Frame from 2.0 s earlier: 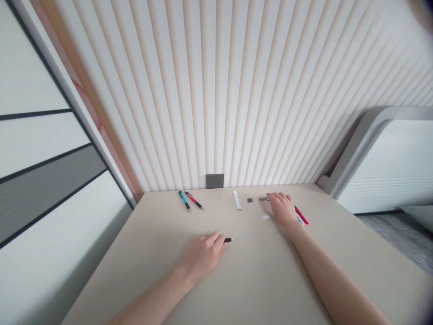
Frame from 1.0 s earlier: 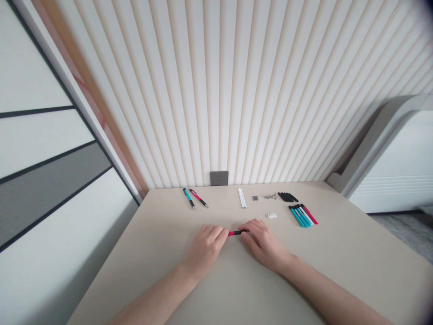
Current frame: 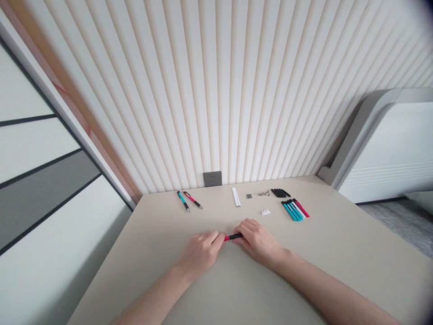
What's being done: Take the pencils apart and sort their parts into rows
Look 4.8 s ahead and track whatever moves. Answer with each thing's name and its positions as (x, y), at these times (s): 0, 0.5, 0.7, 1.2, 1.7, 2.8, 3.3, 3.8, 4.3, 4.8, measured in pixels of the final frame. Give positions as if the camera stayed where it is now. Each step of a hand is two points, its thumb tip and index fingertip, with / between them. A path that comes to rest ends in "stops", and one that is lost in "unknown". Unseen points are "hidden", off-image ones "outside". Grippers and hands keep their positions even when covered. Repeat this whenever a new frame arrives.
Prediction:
pink pencil barrel: (226, 238) (226, 239) (225, 237) (225, 236) (215, 238) (213, 233) stops
small metal spring: hidden hidden hidden hidden hidden (240, 216) (253, 203) (252, 198) (252, 197) hidden
left hand: (222, 241)/(224, 240) (221, 240)/(223, 243) (221, 240)/(223, 242) (220, 239)/(224, 238) (213, 240)/(228, 230) (207, 237)/(224, 223) stops
right hand: (234, 238)/(235, 238) (233, 239)/(233, 238) (233, 241)/(231, 235) (234, 237)/(233, 235) (239, 232)/(233, 230) (243, 222)/(240, 216) (255, 205)/(255, 207) (255, 197)/(259, 199) (257, 197)/(258, 201) (246, 210)/(239, 205)

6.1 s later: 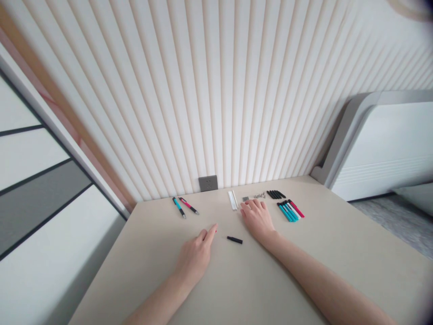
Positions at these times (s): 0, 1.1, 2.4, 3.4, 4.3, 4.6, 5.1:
pink pencil barrel: (214, 231) (215, 234) (216, 233) (221, 236) (224, 241) (226, 244) (227, 243)
black pencil grip: (235, 240) (232, 241) (286, 193) (282, 193) stops
small white plastic piece: hidden hidden hidden hidden (245, 234) (246, 233) (262, 210)
left hand: (204, 241)/(216, 227) (205, 242)/(216, 229) (208, 240)/(216, 229) (214, 239)/(214, 231) (220, 242)/(221, 243) (221, 243)/(221, 246) (222, 243)/(223, 247)
right hand: (244, 209)/(241, 208) (234, 241)/(233, 240) (284, 197)/(280, 196) (228, 240)/(223, 238) (241, 236)/(235, 228) (249, 236)/(244, 232) (265, 209)/(262, 210)

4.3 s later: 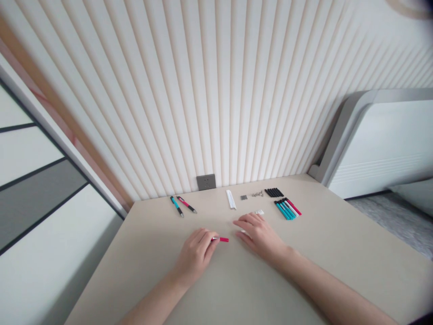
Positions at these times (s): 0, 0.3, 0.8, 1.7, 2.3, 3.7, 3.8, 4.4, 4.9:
pink pencil barrel: (221, 239) (223, 242) (224, 241) (225, 242) (225, 242) (225, 243) (226, 244) (276, 202) (274, 207)
small white plastic piece: (242, 232) (243, 232) (260, 209) hidden hidden (253, 213) (253, 213) (253, 213) hidden
right hand: (238, 234)/(233, 226) (247, 235)/(242, 231) (262, 208)/(259, 209) (245, 214)/(245, 218) (256, 213)/(253, 215) (235, 246)/(228, 242) (234, 249)/(227, 244) (278, 205)/(278, 209) (280, 211)/(282, 215)

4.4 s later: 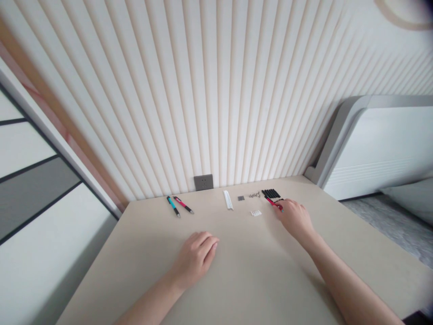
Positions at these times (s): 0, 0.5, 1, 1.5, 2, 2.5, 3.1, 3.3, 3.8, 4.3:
pink pencil barrel: (273, 203) (271, 208) (274, 208) (276, 211) stops
right hand: (275, 206)/(276, 209) (277, 212)/(279, 216) (278, 212)/(281, 214) (278, 203)/(281, 195) (271, 211)/(267, 201) (284, 217)/(277, 204) (277, 220)/(269, 208) (278, 220)/(269, 208) stops

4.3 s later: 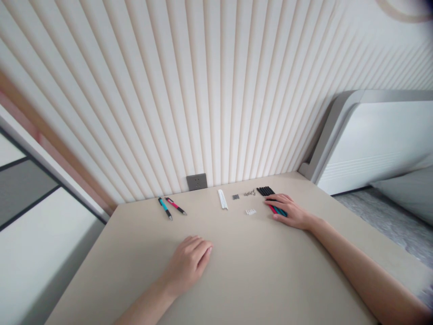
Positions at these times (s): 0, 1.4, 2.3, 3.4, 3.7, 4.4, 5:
right hand: (274, 218)/(264, 203) (275, 217)/(267, 200) (275, 214)/(267, 197) (284, 216)/(278, 204) (288, 206)/(281, 202) (287, 216)/(282, 198) (284, 214)/(280, 194)

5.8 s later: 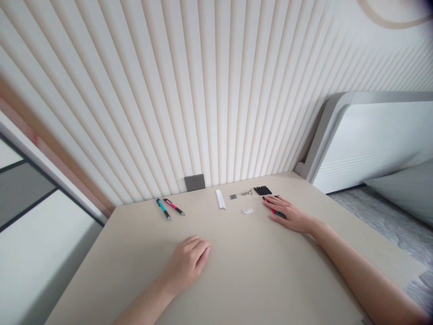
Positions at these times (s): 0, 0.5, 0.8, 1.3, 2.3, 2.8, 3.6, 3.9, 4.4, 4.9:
pink pencil with black grip: (174, 207) (174, 207) (174, 207) (172, 209) (208, 243) (210, 247) (210, 243) stops
left hand: (208, 248)/(213, 252) (207, 247)/(211, 251) (199, 238)/(203, 239) (175, 231)/(182, 215) (201, 244)/(207, 236) (205, 251)/(210, 244) (205, 247)/(207, 243) stops
right hand: (272, 218)/(263, 202) (273, 218)/(264, 203) (273, 215)/(263, 205) (206, 229)/(205, 223) (218, 240)/(217, 248) (216, 244)/(221, 254) (220, 239)/(220, 243) (219, 239)/(221, 244) (220, 241)/(218, 239) (219, 243)/(214, 243)

